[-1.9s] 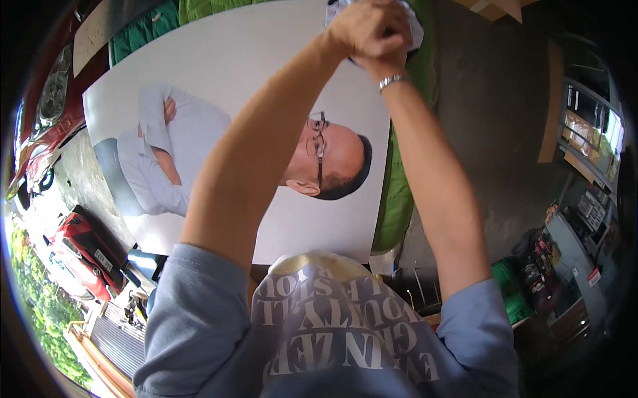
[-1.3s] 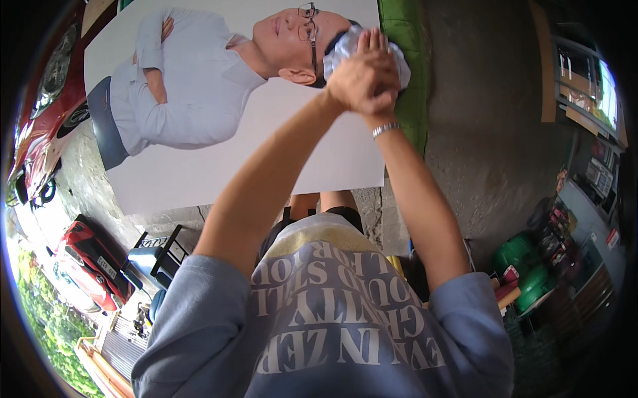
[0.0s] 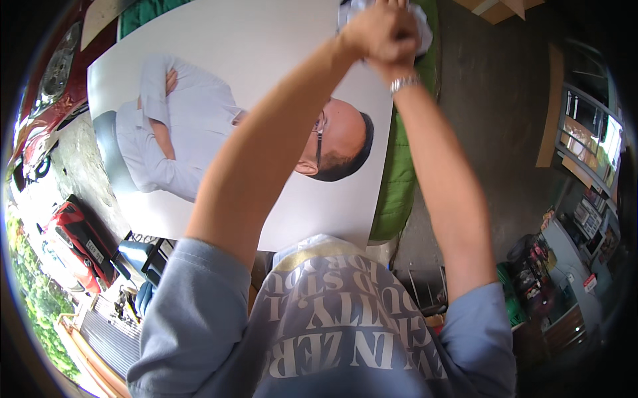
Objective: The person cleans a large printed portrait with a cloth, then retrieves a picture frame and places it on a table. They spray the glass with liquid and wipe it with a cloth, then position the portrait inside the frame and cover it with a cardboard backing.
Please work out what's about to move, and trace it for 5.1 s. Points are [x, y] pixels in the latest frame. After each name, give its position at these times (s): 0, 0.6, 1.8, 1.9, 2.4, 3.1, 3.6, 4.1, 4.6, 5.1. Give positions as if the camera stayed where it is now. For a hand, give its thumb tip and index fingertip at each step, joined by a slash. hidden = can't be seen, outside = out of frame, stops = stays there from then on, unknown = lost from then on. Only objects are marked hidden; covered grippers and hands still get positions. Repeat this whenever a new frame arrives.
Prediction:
crumpled white and dark cloth: [386, 26] [331, 211] [303, 231] [302, 230] [293, 51] [289, 209] [287, 19] [248, 231] [217, 176] [191, 12]
left hand: [409, 51]/[411, 43] [344, 245]/[352, 230] [324, 256]/[331, 240] [322, 256]/[329, 240] [315, 80]/[325, 70] [311, 238]/[319, 222] [297, 3]/[304, 0] [277, 246]/[280, 230] [252, 189]/[260, 177] [214, 11]/outside
right hand: [361, 34]/[379, 2] [318, 201]/[335, 179] [303, 205]/[314, 182] [301, 205]/[312, 182] [286, 47]/[292, 17] [285, 203]/[286, 178] [262, 19]/outside [259, 201]/[253, 182] [223, 154]/[217, 129] [205, 16]/outside

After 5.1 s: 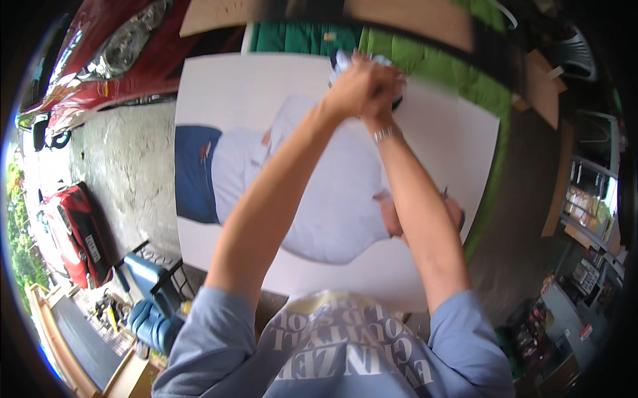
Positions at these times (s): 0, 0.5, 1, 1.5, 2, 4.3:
crumpled white and dark cloth: [365, 78] [516, 77] [516, 77] [516, 77] [516, 77] hidden
large printed portrait: [329, 179] [329, 179] [325, 171] [337, 167] outside hidden
left hand: [394, 94]/[396, 83] [168, 190]/[168, 188] [179, 201]/[187, 208] [154, 202]/[161, 212] outside [516, 221]/[511, 217]
right hand: [351, 79]/[356, 58] [500, 133]/[505, 129] [446, 261]/[441, 266] [488, 272]/[473, 266] [556, 83]/[540, 80] unknown

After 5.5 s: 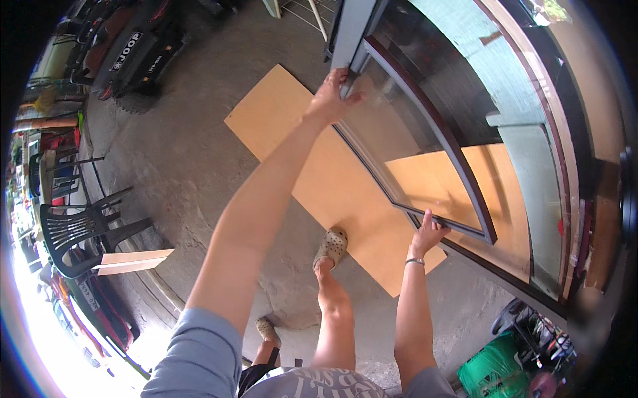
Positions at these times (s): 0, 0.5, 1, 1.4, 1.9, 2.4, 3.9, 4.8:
smaller dark picture frame with glass: [414, 149] [401, 170] [103, 203] [98, 162] [59, 85] hidden hidden hidden
left hand: [365, 93]/[344, 70] [348, 106]/[338, 86] [81, 181]/[86, 165] [91, 161]/[99, 161] [58, 146]/[61, 148] unknown
right hand: [431, 208]/[445, 215] [433, 235]/[434, 232] [400, 217]/[426, 209] [186, 145]/[205, 145] [92, 72]/[108, 73] unknown

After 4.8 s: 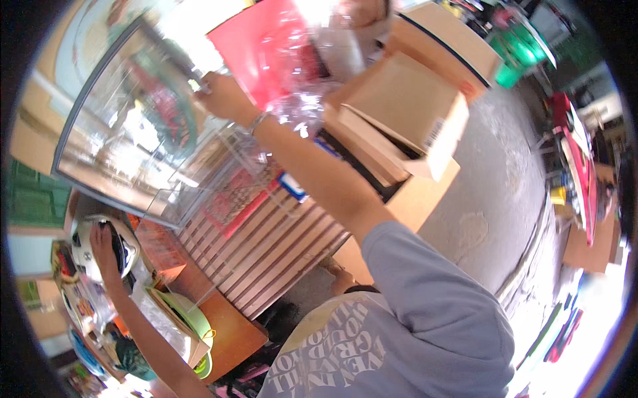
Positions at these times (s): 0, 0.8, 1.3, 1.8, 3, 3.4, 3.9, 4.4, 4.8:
smaller dark picture frame with glass: [135, 124] [166, 132] stops
left hand: [104, 231]/[97, 224] [352, 303]/[348, 298] [389, 255]/[378, 258] [441, 143]/[439, 130] [425, 132]/[421, 120] [424, 134]/[421, 122] [423, 134]/[422, 118] [405, 132]/[403, 113] [416, 139]/[409, 126]
right hand: [199, 99]/[207, 85] [459, 243]/[459, 240] [464, 207]/[465, 203] [448, 168]/[447, 155] [488, 258]/[484, 262] [448, 276]/[444, 278] [488, 248]/[486, 250] [445, 185]/[447, 175] [422, 171]/[423, 152]

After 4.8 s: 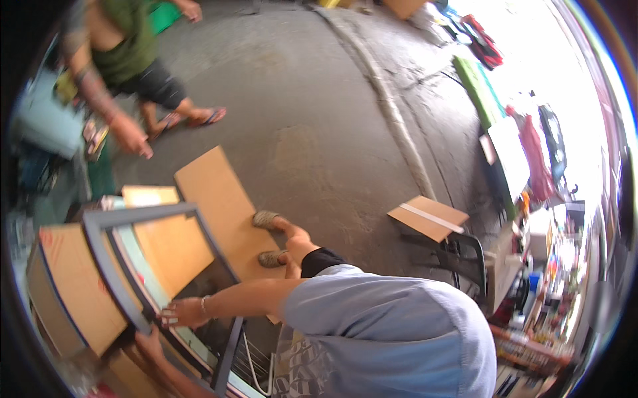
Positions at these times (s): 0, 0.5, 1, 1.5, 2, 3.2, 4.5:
large clear glass pane: [174, 289] [174, 289] [178, 283] [192, 299] [198, 281] [206, 263] [456, 88]
left hand: [154, 324]/[143, 321] [158, 318]/[146, 313] [161, 326]/[152, 313] [197, 386]/[186, 390] [240, 338]/[233, 347] [249, 355]/[249, 358] outside
right hand: [186, 324]/[166, 324] [179, 314]/[159, 321] [170, 310]/[158, 315] [164, 305]/[162, 306] [167, 303]/[163, 304] [158, 203]/[156, 202] [527, 135]/[527, 137]

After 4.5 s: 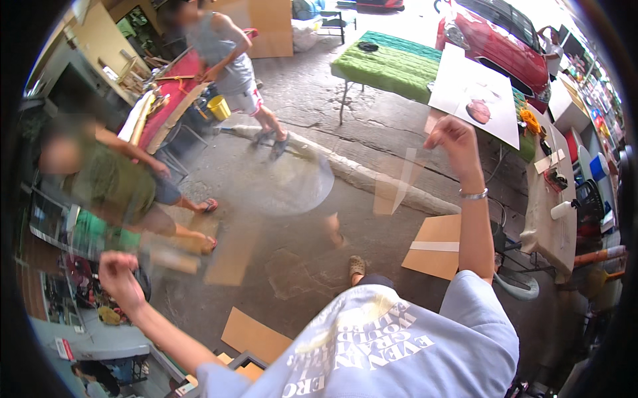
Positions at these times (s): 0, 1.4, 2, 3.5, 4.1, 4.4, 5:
large clear glass pane: [284, 199] [373, 17] [388, 46] [387, 51] [383, 56] [383, 53] [380, 45]
left hand: [121, 259]/[121, 261] outside [352, 4]/[350, 5] [327, 47]/[326, 51] [302, 70]/[303, 74] [328, 53]/[329, 54] [365, 55]/[362, 54]
right hand: [431, 134]/[433, 137] [463, 16]/[463, 17] [441, 25]/[444, 29] [372, 49]/[373, 49] [351, 64]/[348, 61] [352, 63]/[349, 62] [350, 53]/[347, 53]

